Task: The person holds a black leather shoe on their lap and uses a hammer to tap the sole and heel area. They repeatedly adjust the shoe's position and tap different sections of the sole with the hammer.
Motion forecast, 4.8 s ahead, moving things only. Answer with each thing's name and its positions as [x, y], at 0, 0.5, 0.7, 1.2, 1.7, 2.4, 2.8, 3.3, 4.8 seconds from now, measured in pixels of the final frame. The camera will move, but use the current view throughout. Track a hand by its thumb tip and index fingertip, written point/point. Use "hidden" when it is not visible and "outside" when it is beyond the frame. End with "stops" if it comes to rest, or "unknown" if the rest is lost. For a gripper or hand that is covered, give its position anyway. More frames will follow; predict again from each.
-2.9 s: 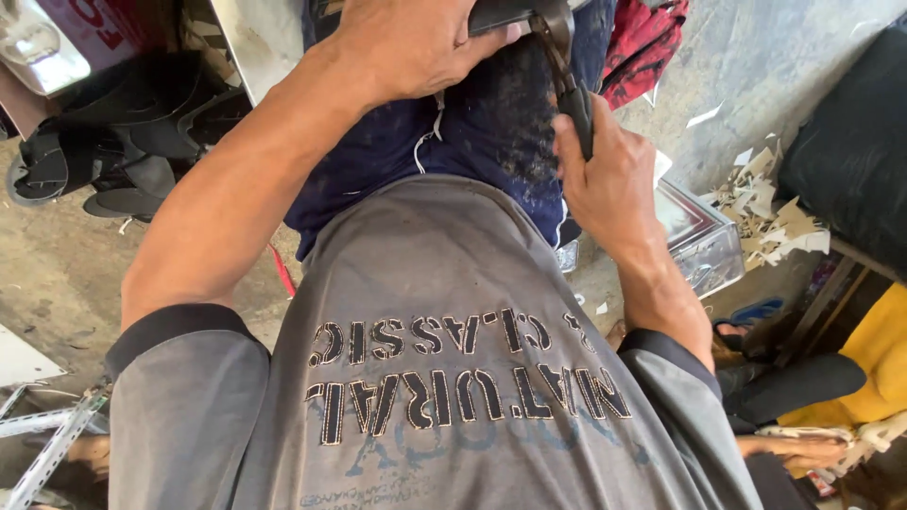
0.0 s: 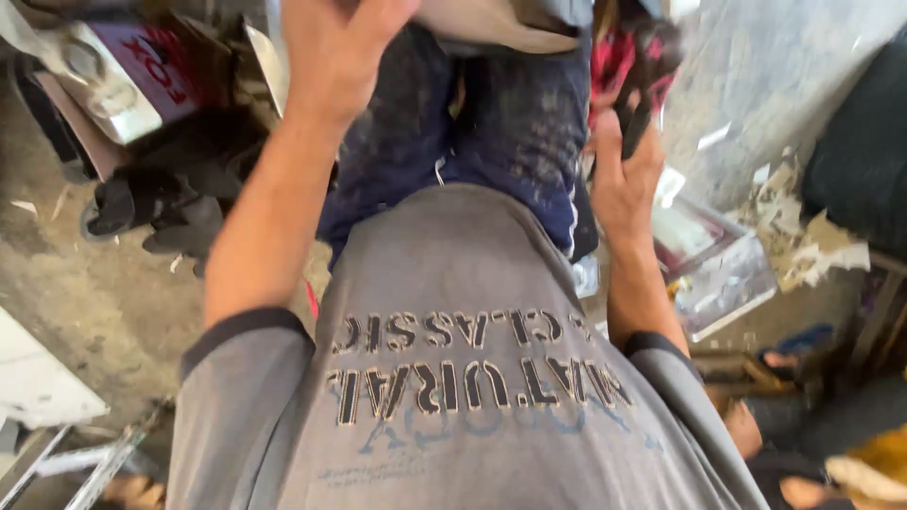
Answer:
black leather shoe on a wooden last: hidden [439, 73] [433, 114] [434, 126] [433, 51] [434, 25] [434, 23] [433, 40] outside
metal lasting pincers (hammer tool): [641, 88] [473, 145] [482, 181] [487, 190] [467, 114] [462, 97] [456, 107] [481, 157] [461, 70]
right hand: [604, 114]/[590, 107] [469, 181]/[470, 162] [480, 212]/[489, 180] [484, 223]/[506, 229] [466, 141]/[468, 139] [461, 125]/[469, 117] [454, 137]/[453, 131] [465, 190]/[481, 192] [454, 94]/[457, 105]

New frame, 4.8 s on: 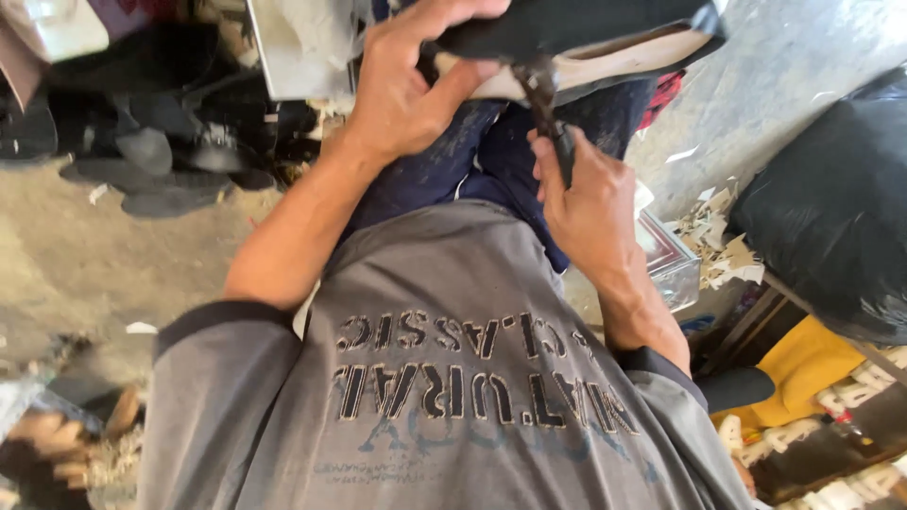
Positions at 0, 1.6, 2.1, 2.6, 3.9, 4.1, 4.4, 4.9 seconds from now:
black leather shoe on a wooden last: [570, 42] hidden hidden [597, 135] [544, 95] [542, 95] [517, 84] [523, 99]
metal lasting pincers (hammer tool): [548, 116] [508, 140] [523, 104] hidden [657, 148] stops
right hand: [539, 144]/[531, 146] [510, 179]/[506, 178] [534, 140]/[551, 111] unknown

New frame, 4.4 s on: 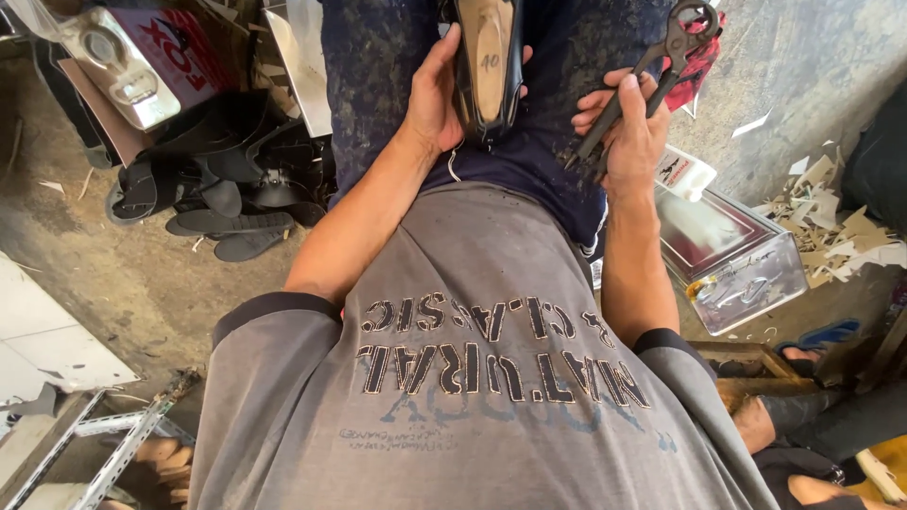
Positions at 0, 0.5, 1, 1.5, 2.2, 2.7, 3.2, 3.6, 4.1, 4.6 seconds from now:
black leather shoe on a wooden last: [489, 54] [497, 66] [498, 53] [490, 65] [493, 64] [503, 66] [533, 102] [523, 129] [512, 134] [506, 129]
left hand: [456, 34]/[508, 21] [471, 46]/[511, 31] outside [403, 12]/[520, 16] [406, 23]/[525, 22] [419, 36]/[529, 30] [542, 162]/[506, 50] [529, 176]/[505, 74] [522, 176]/[487, 84] [522, 170]/[485, 76]
right hand: [629, 77]/[606, 80] [629, 79]/[607, 82] [633, 76]/[611, 77] [638, 84]/[613, 83] [637, 78]/[613, 79] [625, 93]/[607, 100] outside/[503, 1] [570, 84]/[539, 54] [554, 121]/[541, 89] [542, 128]/[529, 78]

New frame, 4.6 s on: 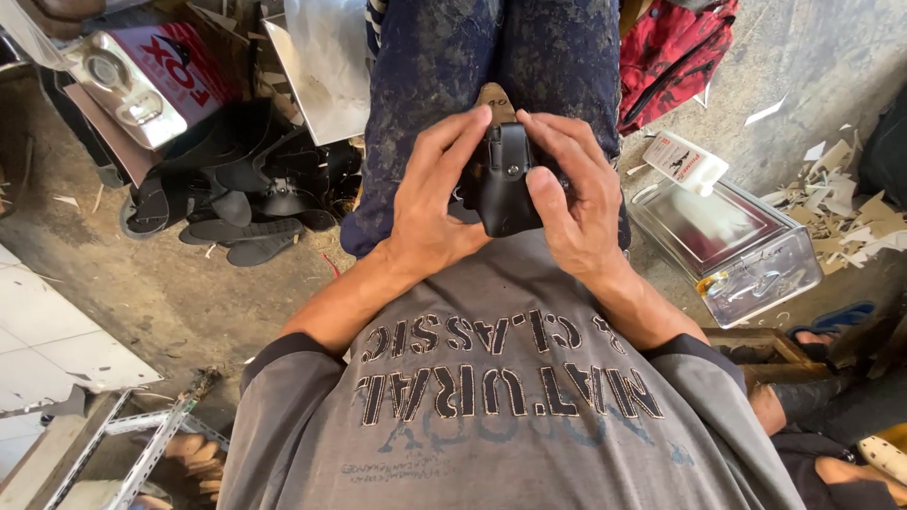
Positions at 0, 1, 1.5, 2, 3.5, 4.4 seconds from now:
black leather shoe on a wooden last: [505, 167] [507, 181] [506, 192] [515, 193] [524, 106] [515, 165]
left hand: [522, 203]/[482, 118] [523, 214]/[488, 134] [527, 230]/[486, 155] [535, 234]/[506, 160] outside/[494, 55] [491, 63]/[504, 64]
right hand: [539, 170]/[527, 117] [555, 152]/[528, 123] [547, 165]/[518, 133] [559, 184]/[552, 166] outside/[555, 36] [561, 75]/[549, 92]

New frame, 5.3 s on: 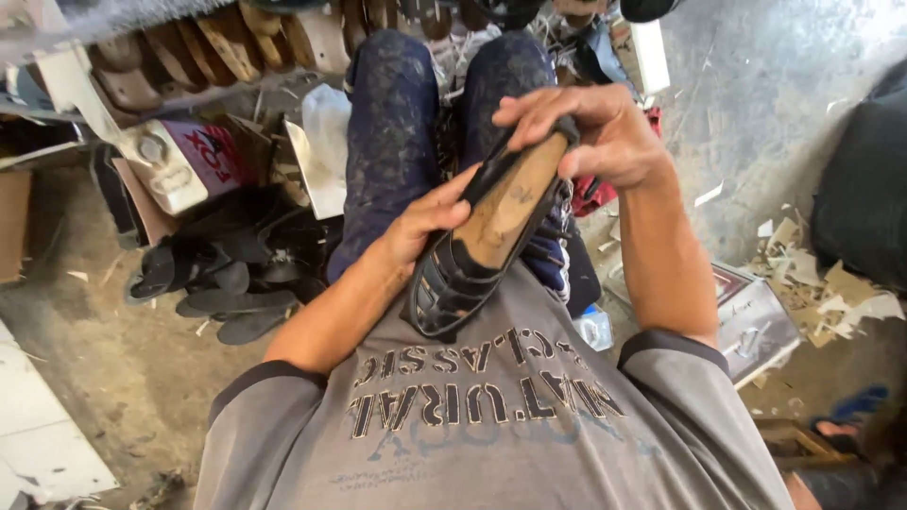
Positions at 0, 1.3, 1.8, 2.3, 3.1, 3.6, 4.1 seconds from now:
black leather shoe on a wooden last: [492, 227] [451, 120] [415, 86] [433, 103] [435, 109] [432, 108] [416, 72]
metal lasting pincers (hammer tool): hidden [564, 193] [568, 181] [569, 176] [525, 20] [515, 16] [539, 55]
left hand: [468, 204]/[509, 156] [352, 131]/[384, 73] [393, 106]/[446, 73] [429, 139]/[442, 114] [452, 42]/[445, 6] [461, 22]/[455, 23] [386, 69]/[349, 25]
right hand: [563, 166]/[533, 130] [548, 200]/[538, 209] [551, 190]/[540, 200] [554, 187]/[543, 196] [480, 44]/[495, 42] [473, 47]/[486, 38] [505, 92]/[498, 82]

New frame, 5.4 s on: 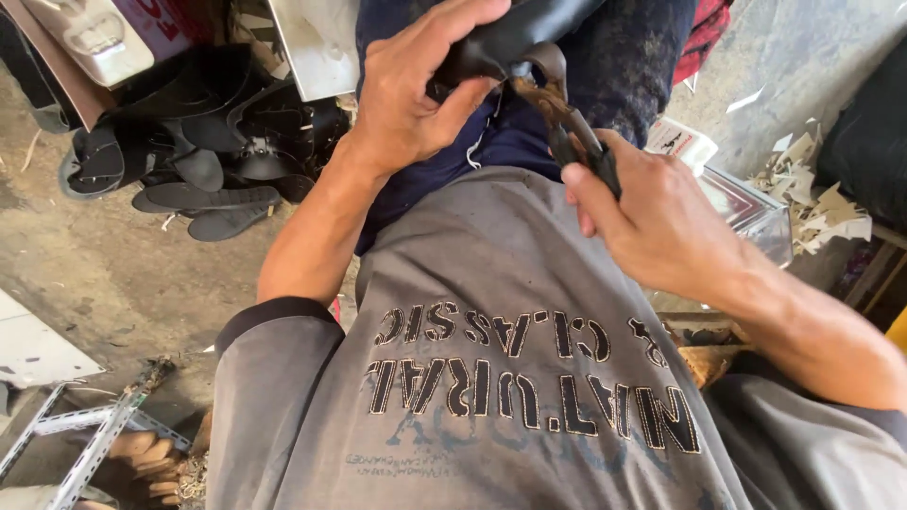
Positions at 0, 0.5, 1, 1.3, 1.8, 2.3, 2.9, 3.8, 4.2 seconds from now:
black leather shoe on a wooden last: [517, 31] outside outside outside outside outside outside outside outside
metal lasting pincers (hammer tool): [564, 120] [555, 79] [577, 116] [562, 94] [550, 55] [555, 45] [556, 25] [542, 54] [551, 56]
left hand: [487, 68]/[496, 9] [479, 25]/outside [489, 53]/outside [480, 30]/outside outside outside outside outside outside
right hand: [572, 172]/[583, 199] [555, 117]/[556, 138] [582, 155]/[562, 162] [567, 141]/[576, 170] [557, 96]/[557, 125] [565, 94]/[575, 134] [554, 65]/[562, 109] [546, 70]/[556, 100] [548, 68]/[551, 80]

